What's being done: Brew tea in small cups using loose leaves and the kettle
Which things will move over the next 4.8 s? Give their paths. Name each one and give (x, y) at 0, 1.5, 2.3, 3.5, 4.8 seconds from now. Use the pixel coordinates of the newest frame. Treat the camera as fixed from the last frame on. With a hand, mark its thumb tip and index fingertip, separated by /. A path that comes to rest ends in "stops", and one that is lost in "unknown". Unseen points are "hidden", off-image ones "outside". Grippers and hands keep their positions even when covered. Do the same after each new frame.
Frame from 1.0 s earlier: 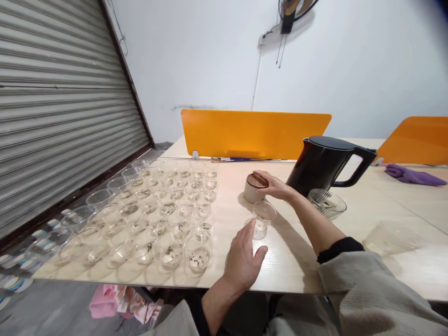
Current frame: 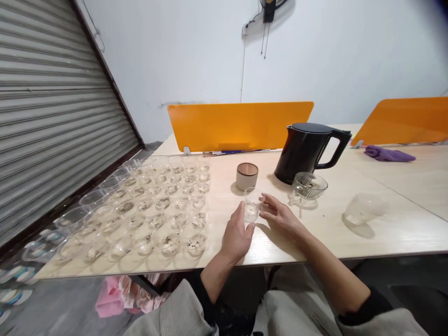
clear plastic cup: (252, 204) (256, 213) stops
black electric kettle: (304, 152) (304, 152) (304, 152) (301, 153) (375, 250)
left hand: (252, 224)/(244, 201) (255, 229)/(244, 210) (255, 230)/(247, 210) (256, 231)/(247, 213) (304, 256)/(291, 220)
right hand: (258, 212)/(259, 194) (265, 224)/(264, 204) (265, 224)/(262, 204) (326, 139)/(334, 141) (418, 190)/(401, 174)

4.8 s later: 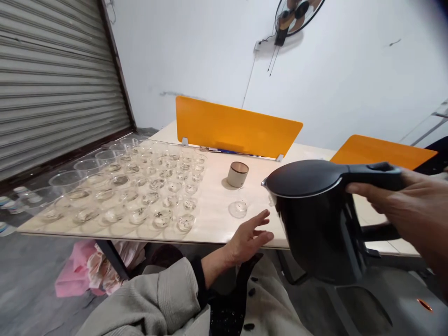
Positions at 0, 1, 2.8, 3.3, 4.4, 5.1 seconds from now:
black electric kettle: (318, 222) (303, 217) (335, 134) (285, 145) (268, 159) (267, 159)
left hand: (274, 235)/(269, 210) (274, 225)/(278, 209) (246, 224)/(251, 218) (246, 225)/(250, 221) stops
right hand: (349, 189)/(344, 180) (284, 173)/(298, 175) (391, 122)/(398, 129) (309, 135)/(314, 137) (298, 146)/(303, 147) (274, 192)/(275, 194)

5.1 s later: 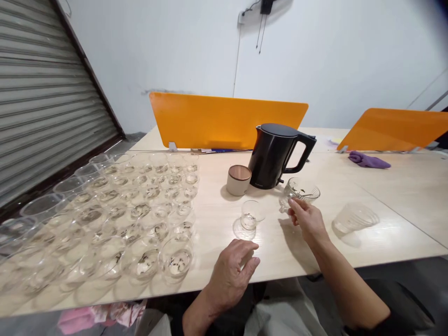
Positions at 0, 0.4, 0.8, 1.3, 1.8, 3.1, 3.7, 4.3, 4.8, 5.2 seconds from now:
left hand: (258, 259)/(261, 249) (257, 259)/(261, 250) (248, 251)/(249, 233) (242, 235)/(234, 211) (244, 241)/(240, 218) (239, 238)/(230, 219) (244, 240)/(230, 219) stops
right hand: (287, 200)/(287, 200) (286, 200)/(285, 200) (314, 208)/(313, 211) (260, 225)/(262, 202) (255, 230)/(252, 212) (259, 227)/(258, 211) (266, 231)/(265, 214) stops

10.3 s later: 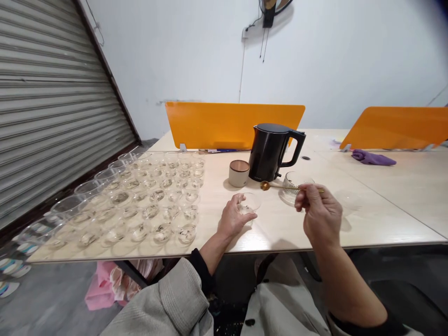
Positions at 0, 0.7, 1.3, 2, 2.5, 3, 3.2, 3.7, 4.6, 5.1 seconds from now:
long golden spoon: (283, 188) (256, 207) (254, 205) (309, 186) (305, 189) (310, 188) stops
left hand: (255, 215)/(246, 197) (260, 217)/(249, 198) (257, 216)/(244, 199) (247, 219)/(240, 199) (243, 221)/(239, 200) (239, 222)/(239, 199) (232, 221)/(234, 199) (236, 225)/(229, 207) stops
right hand: (309, 184)/(301, 188) (255, 196)/(256, 207) (258, 194)/(258, 204) (335, 189)/(326, 190) (318, 183)/(313, 186) (317, 196)/(323, 187) (286, 212)/(285, 201) (259, 231)/(261, 202) stops

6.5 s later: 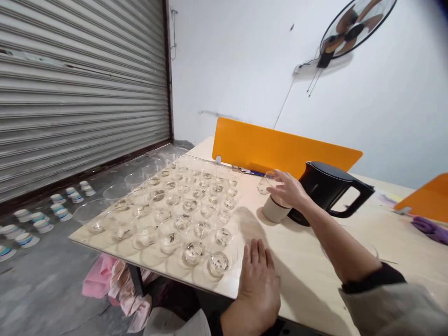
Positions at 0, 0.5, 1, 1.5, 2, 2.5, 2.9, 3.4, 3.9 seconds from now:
clear plastic cup: (267, 184) (247, 179) (245, 180) (245, 184) stops
clear plastic cup: hidden hidden hidden hidden hidden (427, 301) (434, 304) outside (290, 242)
left hand: (279, 273)/(267, 248) (277, 278)/(272, 254) (282, 280)/(275, 257) (282, 284)/(275, 256) (277, 282)/(272, 258) (274, 280)/(271, 258) unknown
right hand: (267, 187)/(270, 172) (247, 179)/(250, 173) (245, 181)/(246, 173) (242, 179)/(244, 167) (314, 270)/(308, 252) (436, 311)/(420, 301) (433, 307)/(428, 307) outside (297, 245)/(292, 250)

